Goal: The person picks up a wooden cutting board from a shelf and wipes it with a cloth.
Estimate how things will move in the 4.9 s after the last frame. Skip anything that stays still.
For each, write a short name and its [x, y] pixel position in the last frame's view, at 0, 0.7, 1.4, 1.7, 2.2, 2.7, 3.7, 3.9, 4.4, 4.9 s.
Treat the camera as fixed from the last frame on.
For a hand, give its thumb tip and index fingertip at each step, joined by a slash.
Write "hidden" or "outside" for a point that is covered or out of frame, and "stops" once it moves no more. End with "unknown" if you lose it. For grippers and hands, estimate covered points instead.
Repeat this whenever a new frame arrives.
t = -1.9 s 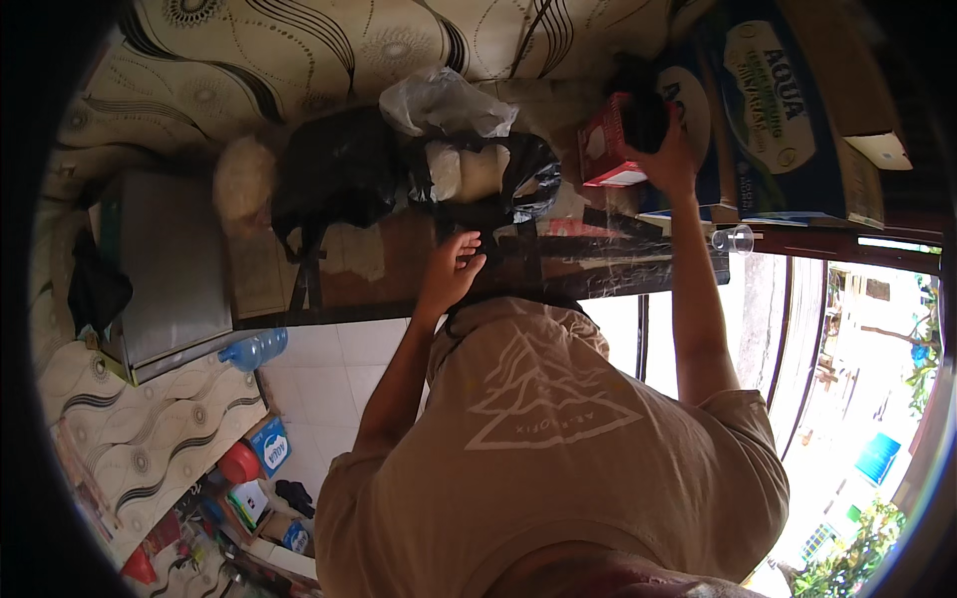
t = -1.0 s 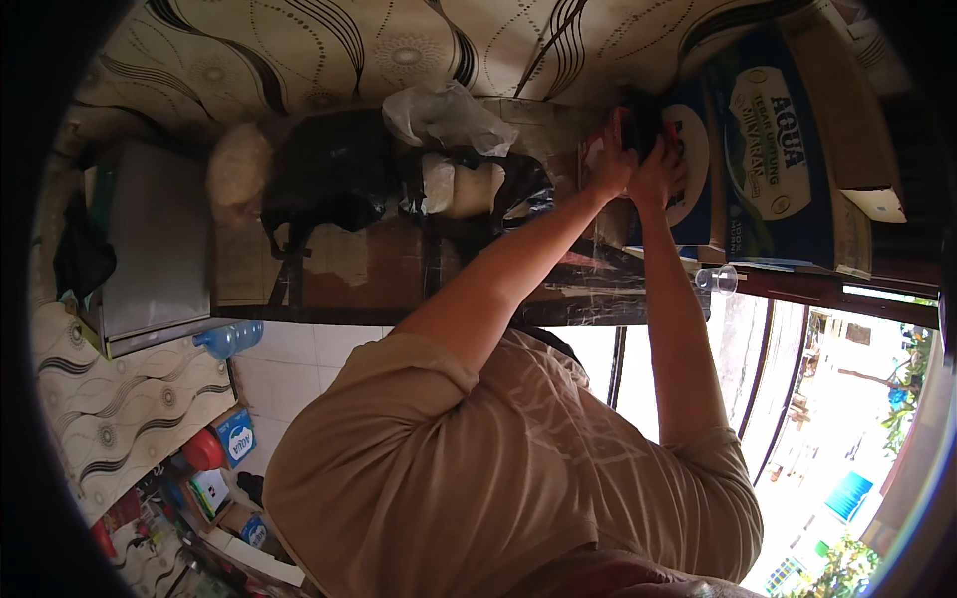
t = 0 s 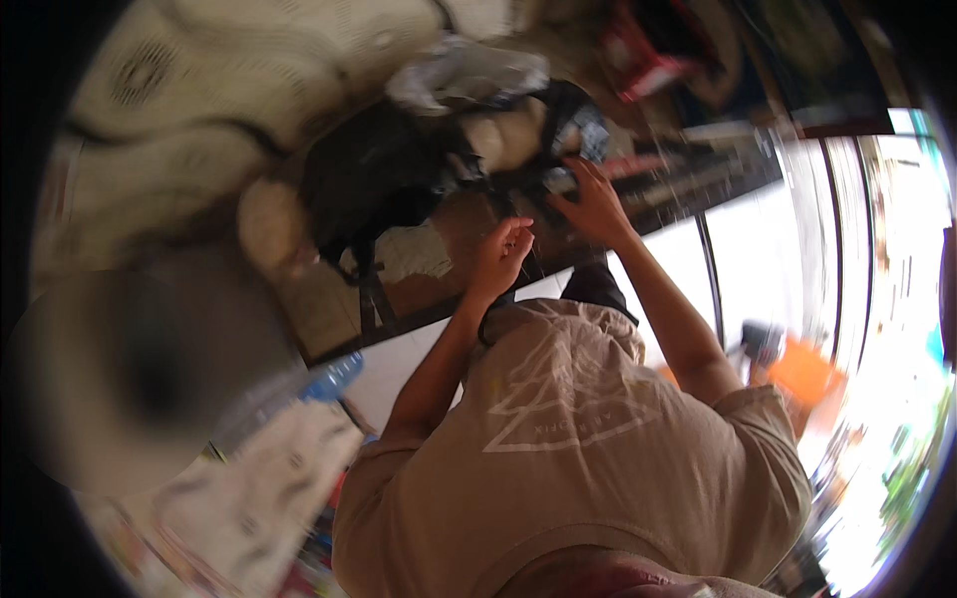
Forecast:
olive green and black backpack: hidden [630, 428] [590, 380] [605, 415] [597, 420] [607, 417] [592, 415] [587, 420] [603, 426] [608, 415]
left hand: [529, 239]/[528, 225] [608, 397]/[621, 388] [571, 348]/[562, 340] [622, 409]/[618, 412] [599, 418]/[611, 421] [602, 389]/[618, 390] [612, 418]/[616, 422] [613, 422]/[620, 425] [591, 397]/[596, 400] [596, 393]/[599, 396]
right hand: [553, 199]/[566, 159] [604, 406]/[612, 406] [535, 365]/[530, 370] [568, 392]/[564, 420] [584, 442]/[585, 442] [598, 444]/[590, 452] [575, 436]/[577, 449] [576, 441]/[575, 448] [604, 455]/[606, 463] [608, 456]/[611, 463]

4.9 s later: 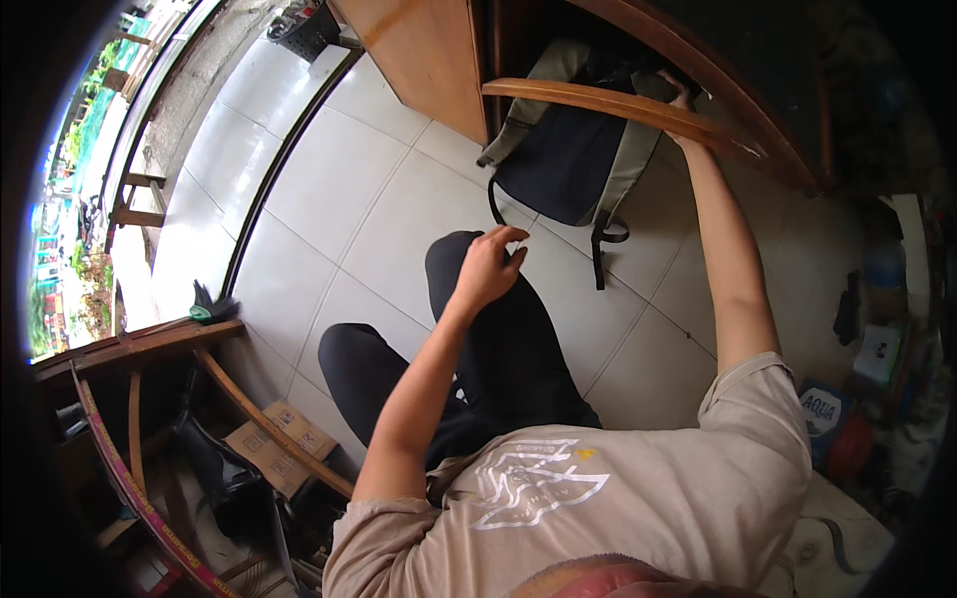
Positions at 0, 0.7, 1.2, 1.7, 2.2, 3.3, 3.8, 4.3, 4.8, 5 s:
olive green and black backpack: [576, 142] [582, 158] [572, 162] [605, 161] [589, 153] [582, 124] [568, 157] [492, 162] [448, 160] [429, 154]
left hand: [524, 250]/[527, 236] [531, 263]/[529, 246] [619, 140]/[640, 115] [617, 211]/[605, 191] [577, 163]/[576, 122] [588, 212]/[572, 186] [541, 211]/[535, 209] [474, 177]/[432, 152] [362, 183]/[352, 154] [350, 149]/[304, 137]
right hand: [650, 95]/[659, 76] [571, 226]/[577, 204] [525, 260]/[529, 226] [539, 225]/[548, 197] [524, 205]/[532, 173] [618, 92]/[631, 67] [610, 162]/[615, 146] [531, 205]/[528, 179] [502, 163]/[507, 154] [535, 169]/[535, 172]

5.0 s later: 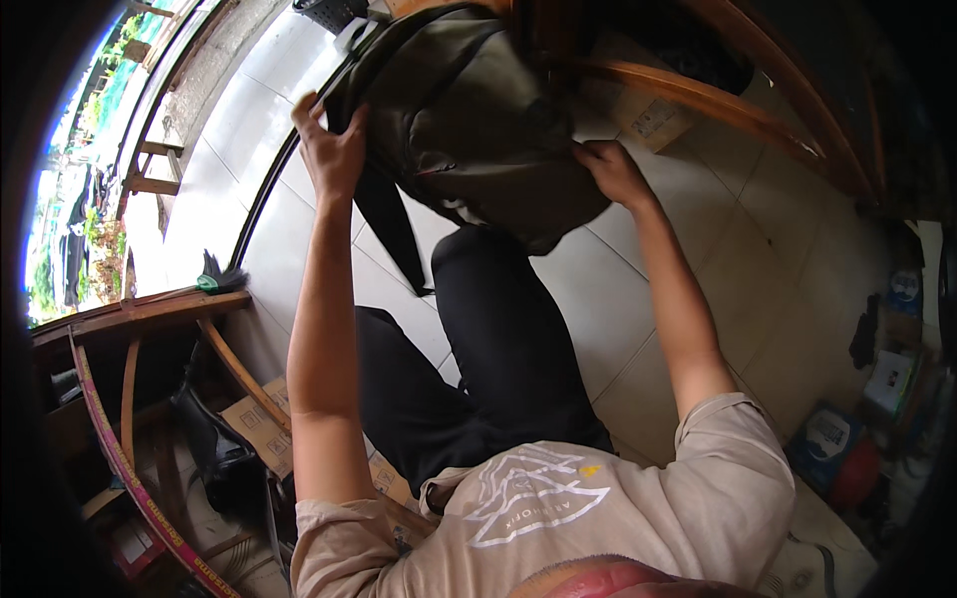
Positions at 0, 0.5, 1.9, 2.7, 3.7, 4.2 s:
olive green and black backpack: [461, 123] [534, 181] [507, 152] [484, 210] [427, 229] [423, 240]
left hand: [375, 110]/[327, 95] [523, 213]/[502, 192] [487, 209]/[484, 187] [487, 179]/[472, 149] [414, 313]/[408, 308] [455, 259]/[459, 250]
right hand: [573, 150]/[572, 154] [532, 235]/[533, 200] [469, 193]/[461, 164] [486, 151]/[491, 141] [473, 162]/[470, 149] [463, 195]/[432, 162]

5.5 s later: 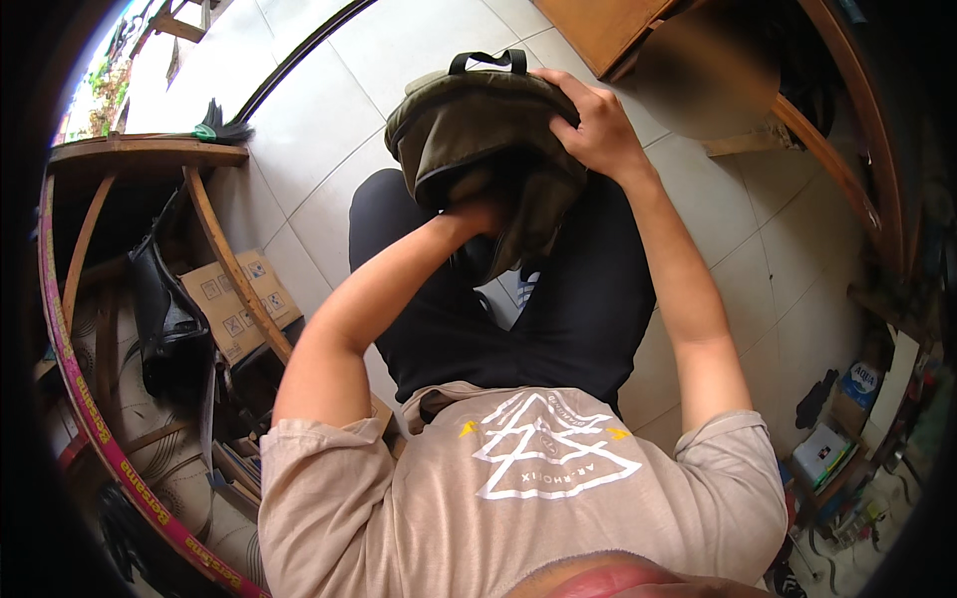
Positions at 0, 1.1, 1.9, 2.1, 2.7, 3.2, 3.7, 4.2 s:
olive green and black backpack: [490, 149] [478, 120] [499, 116] [508, 113] [515, 91] [522, 90] [521, 100] [504, 101]
left hand: [523, 201]/[538, 177] [490, 123]/[495, 110] [437, 175]/[435, 166] [436, 157]/[437, 160] [414, 169]/[411, 175] [439, 162]/[437, 151] [449, 139]/[442, 122] [433, 68]/[420, 67]
right hand: [558, 115]/[537, 72] [526, 159]/[522, 107] [582, 110]/[566, 84] [592, 105]/[580, 79] [423, 176]/[427, 162] [427, 150]/[430, 148] [556, 51]/[564, 58] [622, 48]/[625, 55]

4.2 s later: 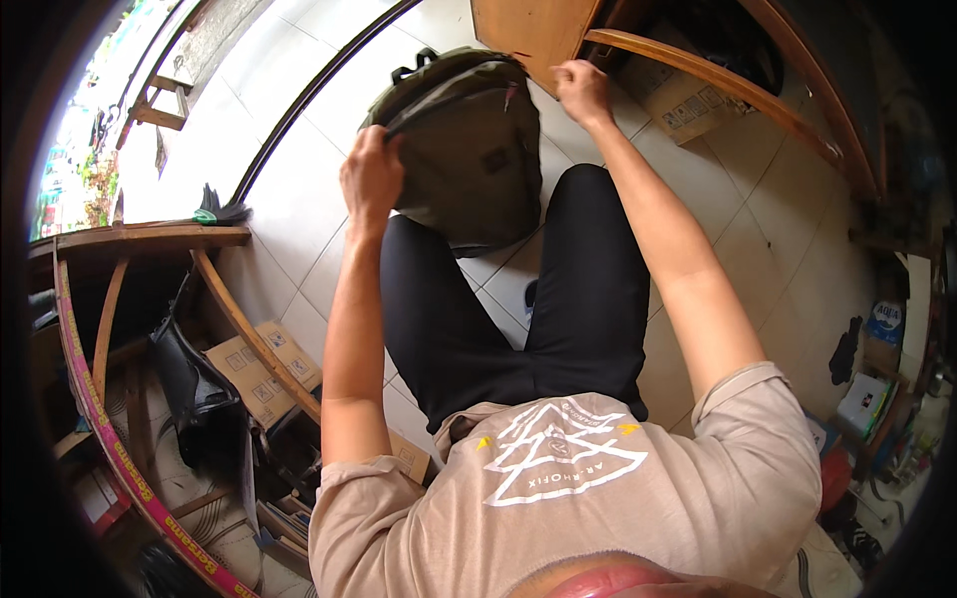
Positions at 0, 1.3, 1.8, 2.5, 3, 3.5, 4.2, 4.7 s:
olive green and black backpack: [461, 149] [628, 129] [687, 169] [640, 91] [648, 91] [648, 91] [654, 89] [645, 105]
left hand: [389, 136]/[379, 138] [594, 116]/[592, 106] [666, 121]/[661, 101] [476, 244]/[475, 235] [492, 235]/[490, 225] [498, 221]/[496, 210] [607, 83]/[608, 75] [601, 149]/[601, 100]
right hand: [549, 70]/[555, 75] [671, 152]/[664, 139] [736, 150]/[730, 146] [695, 102]/[696, 101] [684, 131]/[725, 135] [661, 155]/[721, 156] [677, 114]/[676, 120] [668, 124]/[689, 122]

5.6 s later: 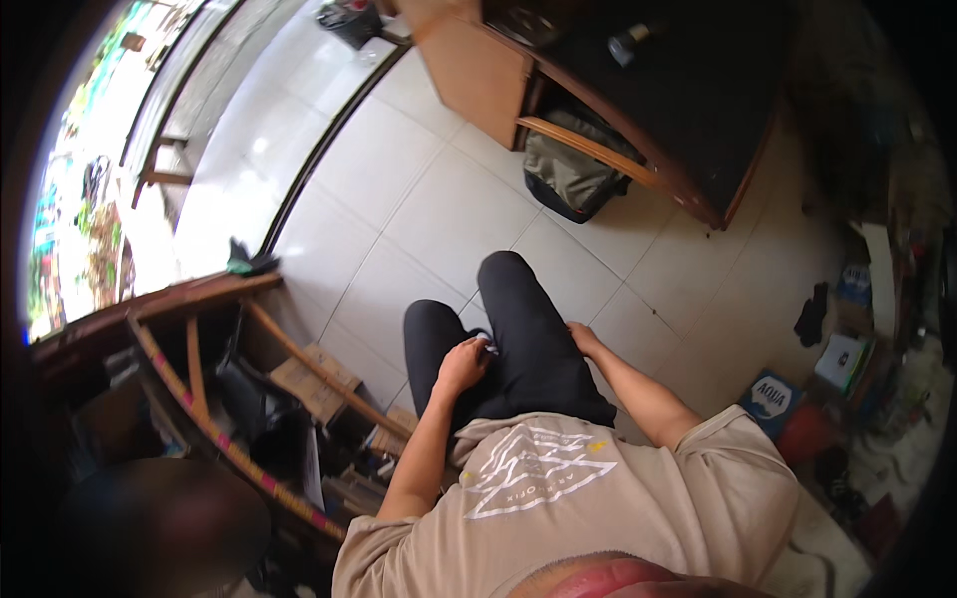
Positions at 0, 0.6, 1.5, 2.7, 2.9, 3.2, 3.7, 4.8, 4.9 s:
open black bag with pale packets: hidden hidden [290, 571] [276, 551] [276, 551] [276, 551] [276, 551] hidden hidden
small black item: hidden hidden hidden hidden hidden outside outside [849, 491] [863, 471]
left hand: [487, 355]/[487, 343] [403, 529]/[393, 514] [313, 594]/outside outside outside outside outside [849, 494]/[853, 493] [864, 470]/[868, 469]
right hand: [558, 336]/[565, 321] [475, 297]/[478, 285] [295, 563]/[263, 551] outside outside outside [396, 588]/[395, 580] [838, 504]/[843, 497] [856, 481]/[861, 474]

